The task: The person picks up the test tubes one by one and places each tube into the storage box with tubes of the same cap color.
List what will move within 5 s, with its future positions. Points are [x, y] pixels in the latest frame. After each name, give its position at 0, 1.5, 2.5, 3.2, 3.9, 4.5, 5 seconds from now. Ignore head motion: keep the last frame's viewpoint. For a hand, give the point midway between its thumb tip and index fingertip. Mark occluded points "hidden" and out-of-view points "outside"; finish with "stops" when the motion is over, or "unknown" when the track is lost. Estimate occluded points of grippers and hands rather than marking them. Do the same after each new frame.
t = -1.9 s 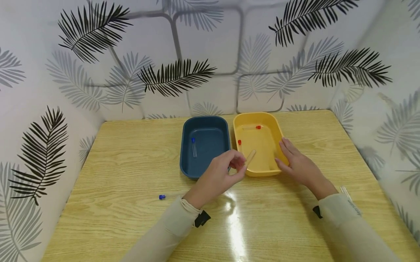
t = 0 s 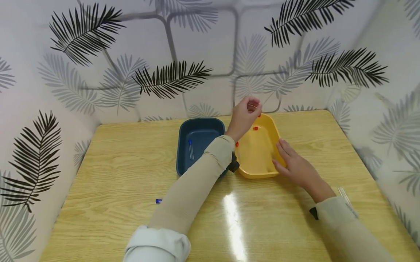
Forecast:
red-capped test tube: [261, 106] [266, 128] [270, 134] [258, 141] stops
left hand: [258, 107] [264, 130] [268, 135] [260, 132] [265, 127] [264, 134] [238, 145]

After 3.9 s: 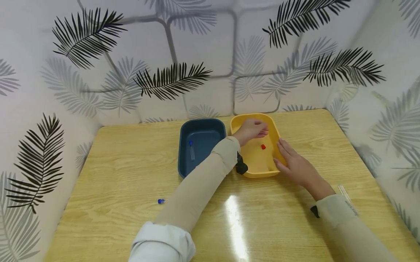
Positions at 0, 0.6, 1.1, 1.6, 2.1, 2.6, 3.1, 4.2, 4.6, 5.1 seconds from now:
left hand: [264, 126] [263, 134] [238, 144] [198, 145] [184, 154] [190, 161] stops

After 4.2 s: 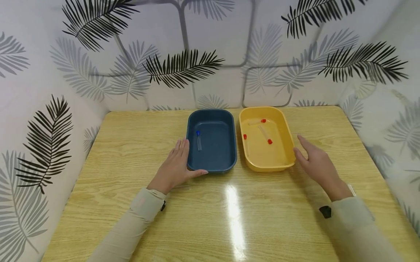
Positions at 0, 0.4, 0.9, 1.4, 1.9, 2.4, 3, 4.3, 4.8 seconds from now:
blue-capped test tube: [353, 191] [353, 191] [353, 191] [355, 198] [352, 196] [351, 195] [346, 178] [259, 151] [232, 150]
right hand: [290, 142] [314, 153] [342, 173] [342, 185] [339, 185] [338, 184] [332, 166] [254, 146] [229, 146]

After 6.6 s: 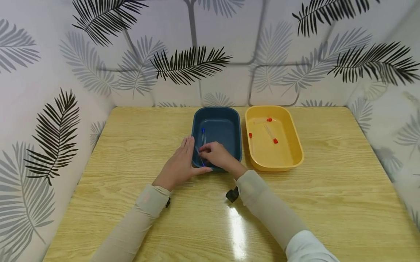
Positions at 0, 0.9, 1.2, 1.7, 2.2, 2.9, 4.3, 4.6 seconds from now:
blue-capped test tube: [202, 156] [202, 160] [201, 160] [206, 158] [211, 156] stops
right hand: [201, 151] [202, 152] [203, 151] [203, 144] [217, 143] [232, 150] stops

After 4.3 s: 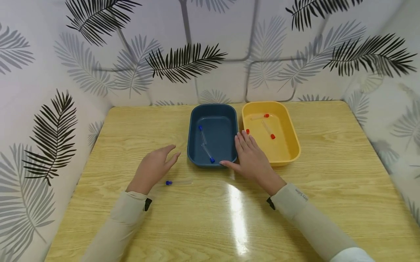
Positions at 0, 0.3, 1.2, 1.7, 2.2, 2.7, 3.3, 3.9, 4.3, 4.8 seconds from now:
blue-capped test tube: [179, 182] [179, 182] [180, 181] [182, 181] [184, 181] [190, 168] [202, 137] [214, 110] [217, 104] [221, 105]
left hand: [182, 150] [178, 161] [186, 178] [187, 178] [188, 177] [195, 167] [204, 138] [217, 109] [219, 105] [222, 106]

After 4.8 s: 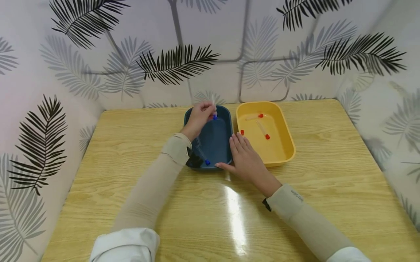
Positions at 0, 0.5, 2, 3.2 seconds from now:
blue-capped test tube: [214, 106] [218, 114] [224, 121] [213, 132]
left hand: [216, 108] [220, 113] [226, 121] [213, 112]

